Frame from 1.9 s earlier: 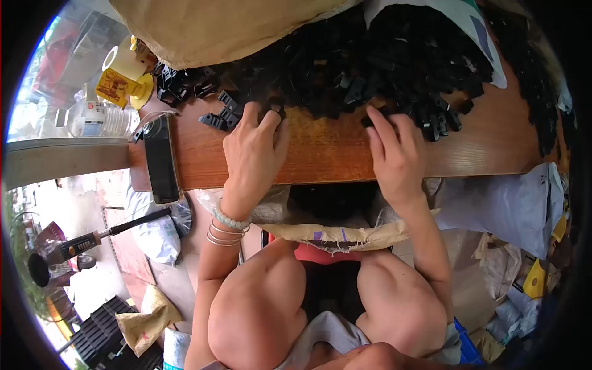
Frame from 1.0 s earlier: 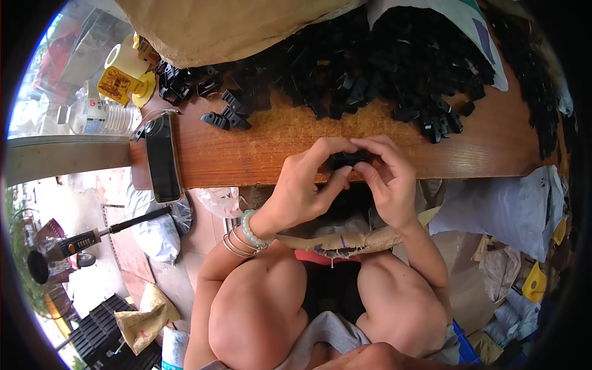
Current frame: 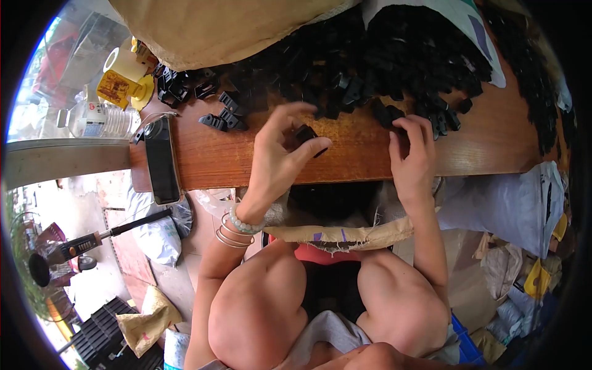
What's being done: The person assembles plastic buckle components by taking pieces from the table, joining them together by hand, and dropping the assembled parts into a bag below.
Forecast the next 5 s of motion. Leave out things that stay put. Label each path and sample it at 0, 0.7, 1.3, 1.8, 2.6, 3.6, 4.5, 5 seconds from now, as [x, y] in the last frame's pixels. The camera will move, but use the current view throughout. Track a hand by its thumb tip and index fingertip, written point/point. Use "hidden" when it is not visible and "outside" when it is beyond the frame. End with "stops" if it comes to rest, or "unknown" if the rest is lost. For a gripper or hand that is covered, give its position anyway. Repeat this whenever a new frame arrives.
black buckle frame: [311, 141] [336, 152] hidden hidden hidden hidden hidden hidden
black buckle insert: [400, 137] [354, 149] hidden hidden hidden hidden hidden hidden
black buckle frame: hidden hidden [297, 110] [324, 148] hidden hidden hidden hidden
black buckle insert: hidden [373, 112] [380, 121] [341, 146] hidden hidden hidden hidden
left hand: [327, 142]/[310, 115] [341, 163]/[340, 140] [302, 123]/[308, 105] [339, 161]/[333, 136] [319, 94]/[307, 88] [345, 153]/[341, 128] [409, 164]/[437, 122] [381, 161]/[391, 130]
right hand: [394, 134]/[396, 122] [356, 157]/[351, 139] [374, 122]/[383, 114] [350, 154]/[349, 140] [404, 96]/[398, 78] [350, 155]/[350, 124] [454, 58]/[455, 54] [412, 85]/[418, 67]

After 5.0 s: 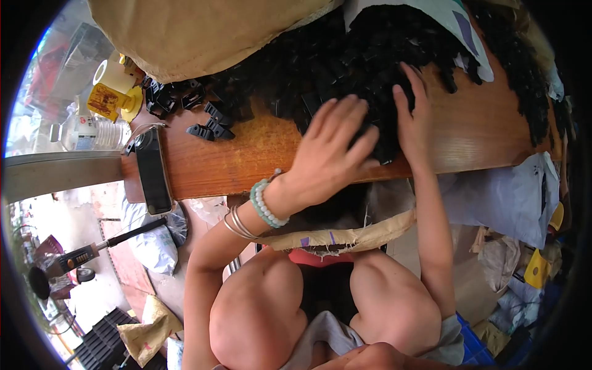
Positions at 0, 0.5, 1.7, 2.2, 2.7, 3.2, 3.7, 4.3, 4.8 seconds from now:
black buckle frame: hidden hidden hidden hidden [311, 146] [310, 141] [314, 161] hidden hidden
black buckle insert: hidden hidden hidden hidden [324, 134] [327, 140] [333, 153] hidden hidden
black buckle frame: hidden hidden hidden hidden hidden hidden hidden [274, 106] [304, 147]
black buckle insert: hidden hidden hidden hidden hidden hidden hidden [347, 138] [325, 137]
left hand: [366, 163]/[374, 132] [314, 111]/[300, 109] [299, 154]/[303, 131] [292, 155]/[304, 131] [313, 163]/[308, 138] [305, 155]/[303, 130] [318, 173]/[312, 146] [280, 110]/[272, 98] [312, 161]/[302, 136]
right hand: [395, 85]/[400, 66] [358, 121]/[364, 109] [339, 176]/[334, 163] [326, 139]/[332, 124] [332, 152]/[331, 144] [329, 147]/[330, 135] [327, 163]/[326, 134] [342, 142]/[349, 128] [331, 146]/[325, 131]

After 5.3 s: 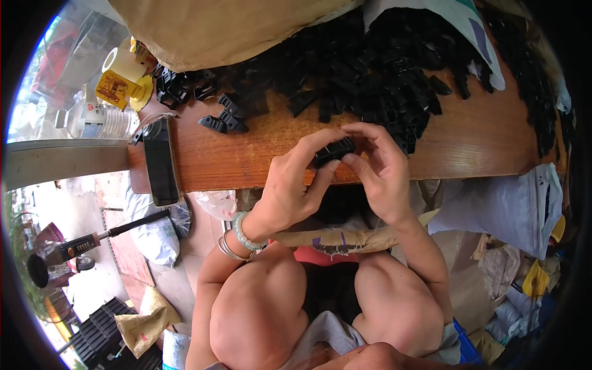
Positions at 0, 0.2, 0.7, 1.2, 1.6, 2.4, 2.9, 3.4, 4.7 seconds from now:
black buckle frame: [326, 154] [318, 200] hidden hidden hidden hidden hidden hidden hidden
black buckle insert: [342, 148] [331, 195] hidden hidden hidden hidden hidden hidden hidden
black buckle frame: hidden hidden [296, 94] [325, 157] [338, 168] hidden hidden hidden hidden
black buckle insert: hidden hidden [392, 151] [351, 154] [355, 164] hidden hidden hidden hidden
black buckle frame: hidden hidden hidden hidden hidden [316, 145] [337, 157] [334, 192] hidden
black buckle insert: hidden hidden hidden hidden [381, 143] [376, 144] [350, 157] [351, 189] hidden
black buckle insert: hidden hidden hidden hidden hidden hidden [409, 140] [409, 140] [358, 162]
left hand: [335, 164]/[334, 133] [314, 122]/[307, 106] [288, 100]/[292, 85] [329, 168]/[328, 144] [346, 177]/[343, 156] [334, 155]/[319, 129] [353, 170]/[347, 153] [337, 117]/[322, 96] [357, 174]/[349, 153]
right hand: [341, 153]/[342, 133] [345, 181]/[336, 169] [385, 154]/[393, 144] [356, 167]/[368, 150] [351, 170]/[353, 152] [370, 160]/[377, 142] [359, 163]/[357, 151] [353, 193]/[347, 178] [366, 172]/[364, 152]

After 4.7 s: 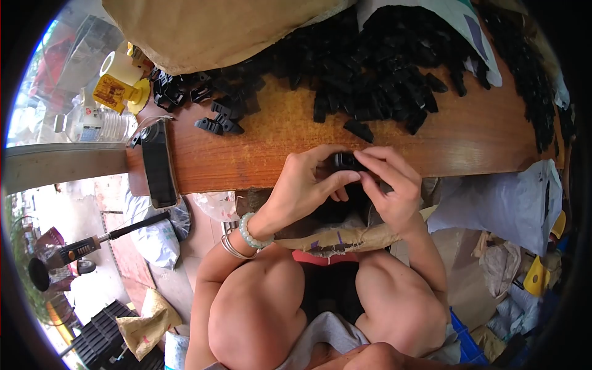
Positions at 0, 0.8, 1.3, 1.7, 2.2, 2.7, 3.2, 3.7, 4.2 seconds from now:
black buckle frame: hidden hidden hidden [302, 170] [313, 176] [330, 150] [335, 175] hidden hidden
black buckle insert: hidden hidden hidden hidden hidden [351, 151] [355, 173] hidden hidden
black buckle frame: hidden hidden hidden hidden [318, 136] [318, 136] [318, 136] [327, 167] [329, 150]
left hand: [353, 173]/[345, 153] [236, 67]/[210, 53] [280, 118]/[270, 92] [308, 112]/[311, 95] [277, 112]/[289, 83] [337, 162]/[337, 135] [339, 191]/[335, 147] [327, 174]/[324, 150] [340, 162]/[329, 136]
right hand: [362, 171]/[359, 151] [315, 200]/[302, 182] [293, 185]/[273, 165] [313, 176]/[307, 151] [364, 140]/[352, 114] [346, 161]/[348, 138] [349, 184]/[346, 162] [400, 112]/[387, 97] [355, 159]/[358, 133]

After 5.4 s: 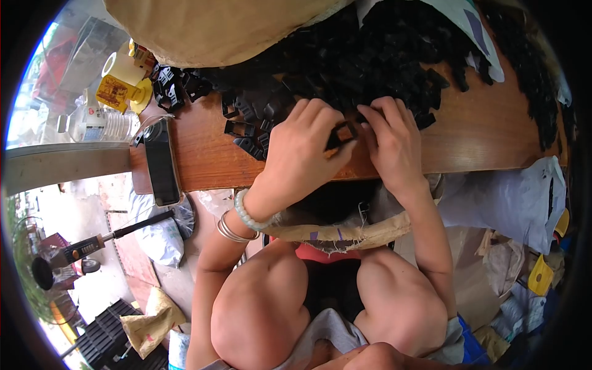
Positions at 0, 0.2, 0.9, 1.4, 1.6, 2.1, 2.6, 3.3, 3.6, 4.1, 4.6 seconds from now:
black buckle insert: [364, 117] [377, 115] [357, 146] hidden hidden hidden hidden hidden hidden hidden hidden
black buckle frame: hidden hidden hidden hidden hidden [326, 134] [339, 141] [331, 145] [320, 185] hidden hidden
black buckle insert: hidden hidden hidden hidden hidden [378, 117] [363, 144] [351, 145] [334, 183] hidden hidden
black buckle frame: hidden hidden hidden hidden hidden hidden hidden hidden [276, 134] [301, 147] [319, 147]
black buckle insert: hidden hidden hidden hidden hidden hidden hidden hidden [331, 132] [346, 125] [339, 140]
left hand: [341, 140]/[336, 117] [336, 141]/[328, 121] [347, 159]/[342, 134] [309, 102]/[320, 91] [312, 90]/[317, 84] [333, 148]/[326, 116] [343, 155]/[338, 130] [336, 164]/[338, 116] [292, 163]/[283, 135] [297, 160]/[302, 154] [326, 154]/[313, 132]
right hand: [372, 124]/[365, 108] [379, 123]/[371, 105] [352, 152]/[355, 130] [364, 154]/[359, 146] [383, 119]/[369, 95] [372, 136]/[372, 117] [359, 153]/[360, 129] [347, 160]/[348, 122] [348, 151]/[342, 144] [351, 140]/[357, 124] [354, 148]/[350, 133]

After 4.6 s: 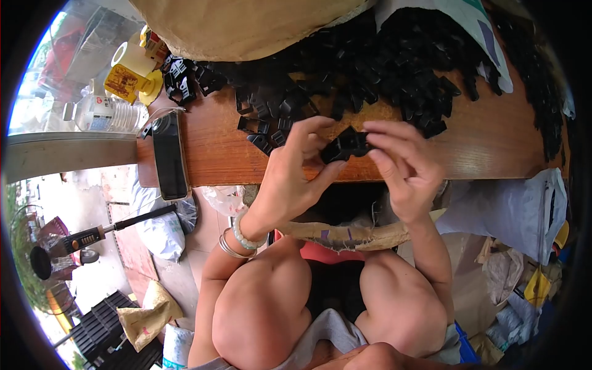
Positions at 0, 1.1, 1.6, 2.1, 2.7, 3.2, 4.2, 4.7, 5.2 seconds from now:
black buckle frame: hidden [289, 103] [315, 139] [325, 147] hidden hidden hidden hidden hidden
black buckle insert: hidden hidden [362, 122] [345, 147] hidden hidden hidden hidden hidden
black buckle frame: hidden hidden hidden hidden [298, 127] [311, 131] [340, 143] hidden hidden
black buckle insert: hidden hidden hidden [359, 100] [357, 103] [345, 117] [360, 137] hidden hidden
black buckle frame: hidden hidden [311, 107] [311, 107] [311, 107] [311, 107] [311, 107] [313, 106] [324, 114]
black buckle insert: hidden hidden hidden hidden hidden hidden hidden [366, 93] [373, 111]
left hand: [342, 155]/[330, 132] [294, 113]/[282, 93] [310, 153]/[303, 128] [328, 155]/[319, 137] [291, 132]/[290, 123] [303, 115]/[309, 107] [349, 153]/[342, 126] [298, 109]/[303, 100] [325, 125]/[316, 102]
right hand: [371, 151]/[369, 136] [359, 121]/[339, 96] [358, 135]/[364, 109] [344, 154]/[341, 130] [370, 121]/[365, 107] [363, 119]/[345, 102] [354, 142]/[351, 119] [365, 97]/[364, 85] [362, 124]/[376, 106]

